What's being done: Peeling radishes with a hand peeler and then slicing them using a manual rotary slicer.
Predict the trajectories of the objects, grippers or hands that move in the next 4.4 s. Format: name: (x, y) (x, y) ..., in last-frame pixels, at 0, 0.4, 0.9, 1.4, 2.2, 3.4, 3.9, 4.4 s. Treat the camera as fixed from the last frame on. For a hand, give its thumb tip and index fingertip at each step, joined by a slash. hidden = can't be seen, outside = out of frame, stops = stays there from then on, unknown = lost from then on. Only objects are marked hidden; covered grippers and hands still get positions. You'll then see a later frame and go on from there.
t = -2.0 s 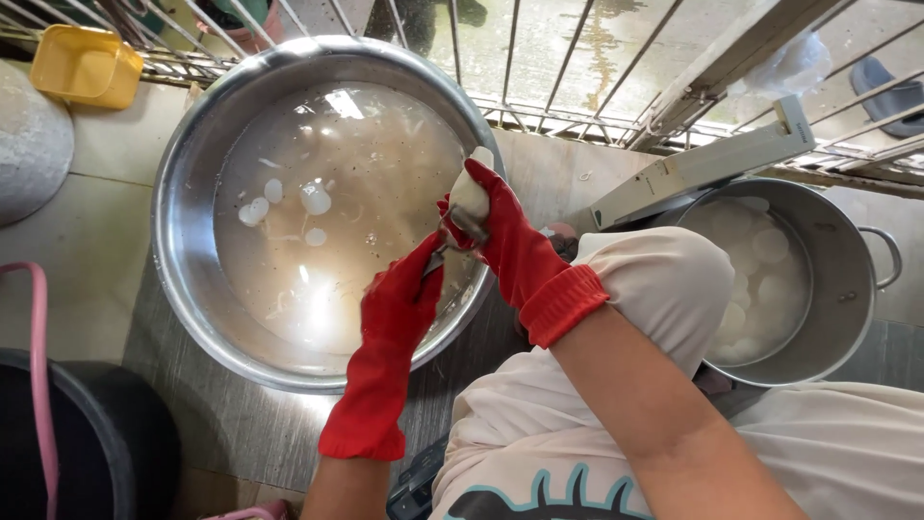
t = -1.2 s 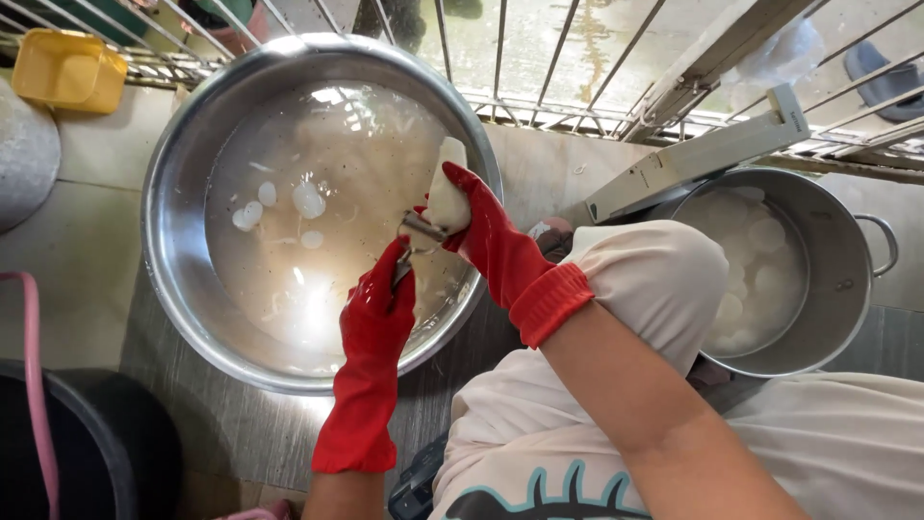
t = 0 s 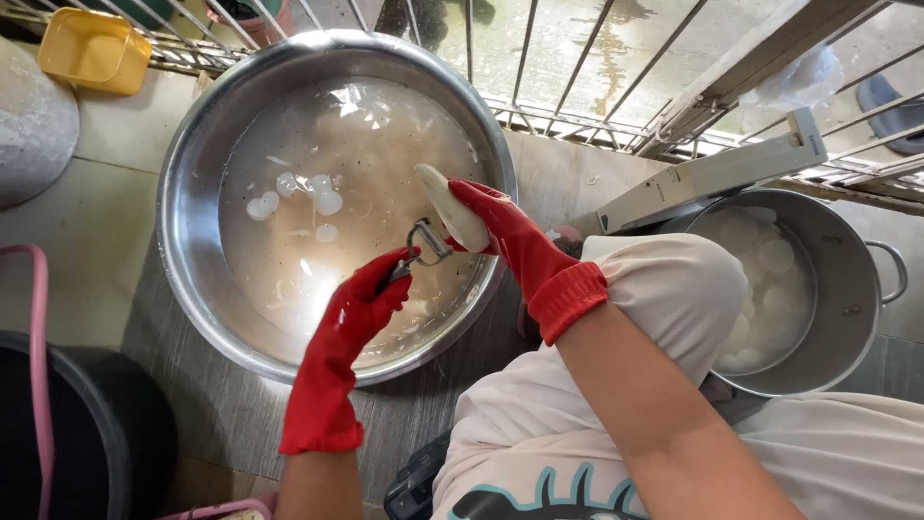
white radish: (453, 208) (444, 231) (444, 238) (458, 221) (478, 147) (577, 190) (665, 180) (730, 218)
metal hand peeler: (417, 248) (366, 221) (387, 239) (366, 299) (412, 433) hidden hidden hidden
beige slicer with round metal blade: (707, 176) (707, 176) (707, 176) (707, 176) (707, 176) (686, 177) (844, 180) (854, 280)
left hand: (412, 275)/(411, 248) (349, 249)/(361, 219) (374, 258)/(379, 239) (371, 323)/(355, 310) (340, 283)/(307, 273) (569, 166)/(572, 174) (673, 145)/(657, 161) (756, 192)/(728, 185)
right hand: (480, 185)/(457, 186) (458, 209)/(442, 209) (432, 212)/(432, 206) (456, 197)/(458, 195) (474, 137)/(467, 116) (761, 120)/(770, 123) outside (880, 370)/(900, 379)

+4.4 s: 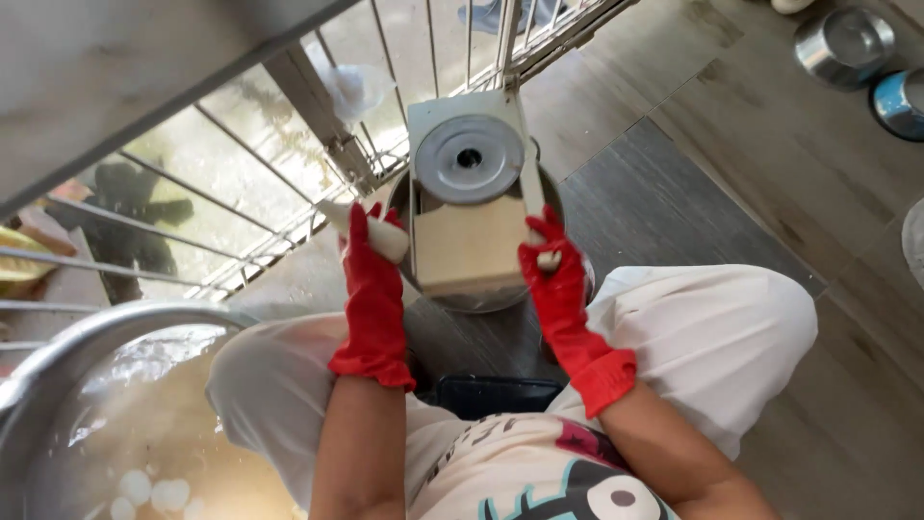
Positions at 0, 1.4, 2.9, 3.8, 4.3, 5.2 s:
white radish: (371, 231) (452, 246) (453, 252) (450, 245) (448, 227) (444, 221)
left hand: (353, 210)/(353, 211) (482, 243)/(448, 211) (488, 239)/(468, 223) (483, 234)/(462, 213) (483, 214)/(458, 190) (477, 213)/(447, 190)
right hand: (516, 240)/(527, 235) (491, 203)/(530, 186) (493, 200)/(530, 181) (491, 199)/(530, 181) (491, 198)/(530, 182) (494, 200)/(521, 190)

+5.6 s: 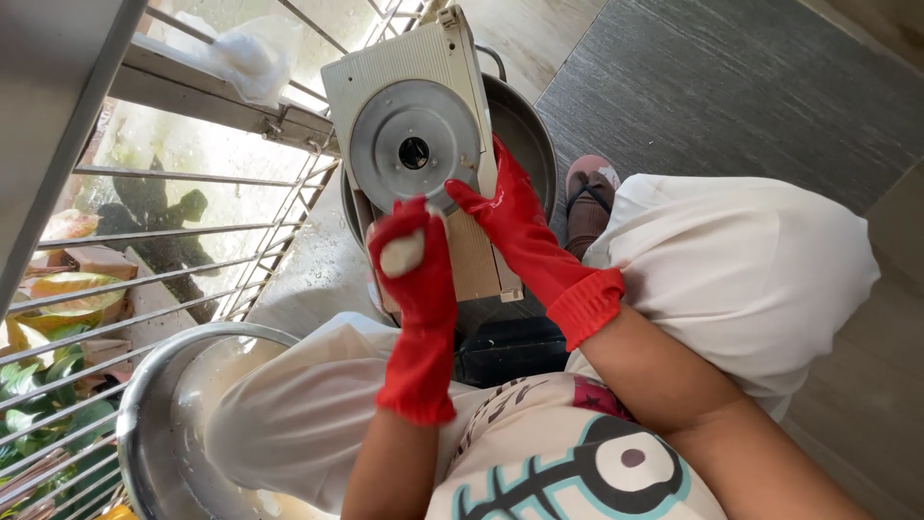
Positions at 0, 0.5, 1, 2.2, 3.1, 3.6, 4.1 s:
white radish: (403, 253) (399, 230) (391, 216) (414, 277) (408, 244) (410, 252) (409, 262)
left hand: (440, 218)/(396, 211) (439, 193)/(406, 192) (432, 178)/(393, 174) (451, 242)/(406, 235) (442, 219)/(398, 210) (448, 228)/(401, 219) (448, 233)/(401, 223)

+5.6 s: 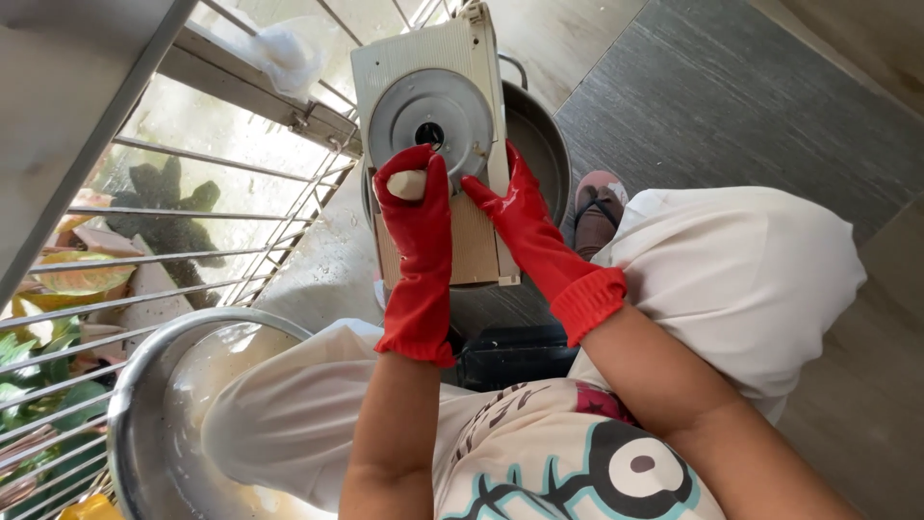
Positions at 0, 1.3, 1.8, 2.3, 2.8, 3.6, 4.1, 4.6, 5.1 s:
white radish: (407, 185) (411, 177) (410, 182) (430, 210) (426, 201) (420, 233) (423, 275) (431, 260) (427, 252)
beige slicer with round metal blade: (435, 152) (432, 150) (432, 152) (444, 178) (440, 181) (439, 179) (440, 176) stops
left hand: (442, 161)/(412, 154) (442, 154)/(414, 146) (441, 160)/(409, 155) (456, 188)/(435, 183) (451, 185)/(425, 180) (445, 210)/(389, 164) (456, 251)/(426, 241) (465, 235)/(436, 224) (461, 230)/(427, 219)
right hand: (464, 175)/(509, 143) (460, 175)/(507, 143) (460, 176)/(506, 145) (474, 204)/(517, 173) (470, 201)/(514, 167) (472, 201)/(514, 165) stops

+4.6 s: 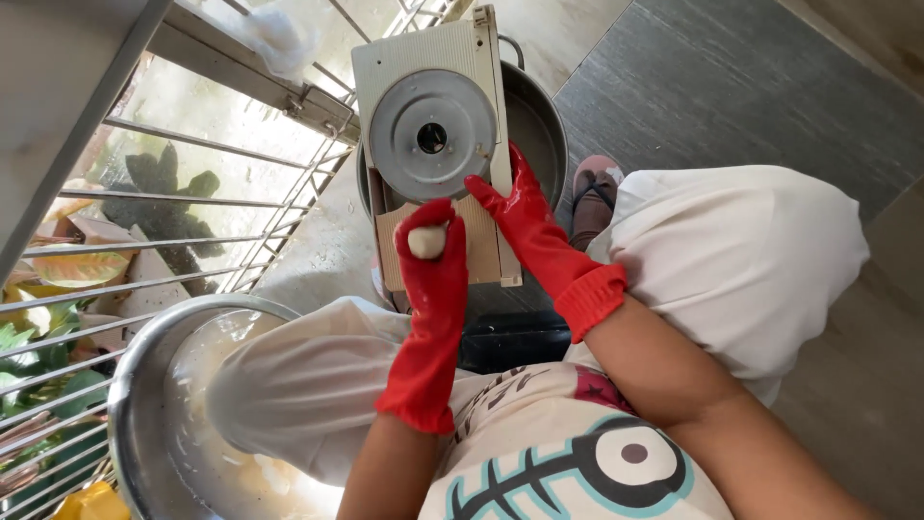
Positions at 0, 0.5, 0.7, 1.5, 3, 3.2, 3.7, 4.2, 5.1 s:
white radish: (426, 241) (422, 233) (416, 194) (415, 217) (409, 195) (411, 212) (414, 218) (422, 159) (406, 199)
left hand: (460, 217)/(431, 204) (456, 211)/(422, 199) (447, 175)/(420, 164) (448, 198)/(416, 188) (439, 179)/(414, 170) (442, 193)/(419, 186) (446, 201)/(409, 192) (414, 105)/(390, 92) (415, 162)/(411, 141)

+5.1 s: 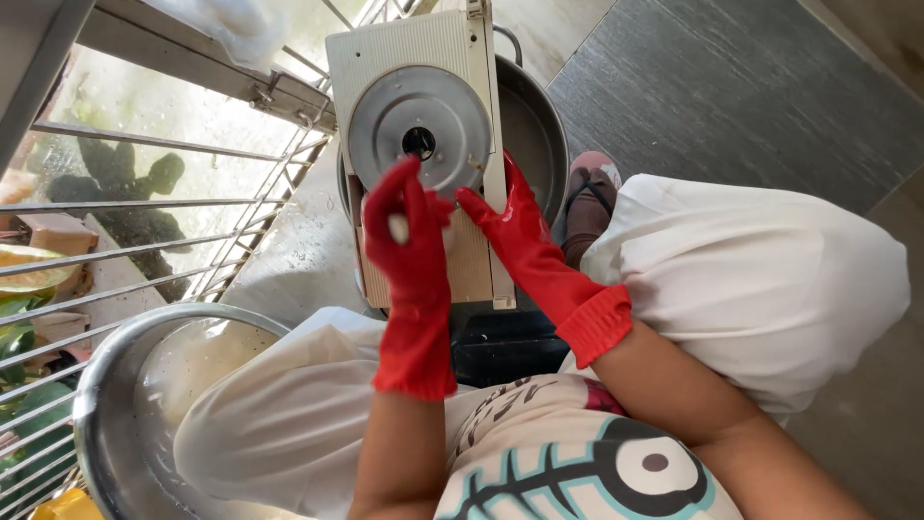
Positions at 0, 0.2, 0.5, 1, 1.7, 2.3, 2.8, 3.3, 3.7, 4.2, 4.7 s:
white radish: (400, 228) (396, 208) (399, 225) (400, 226) (406, 202) (402, 166) (403, 160) (399, 163) (410, 197) (407, 209) (409, 214)
left hand: (410, 184)/(405, 163) (405, 167)/(398, 146) (404, 179)/(401, 160) (404, 178)/(405, 161) (389, 151)/(382, 135) (376, 112)/(372, 97) (374, 104)/(372, 89) (365, 106)/(363, 91) (392, 148)/(388, 137) (396, 167)/(385, 152) (389, 168)/(384, 159)

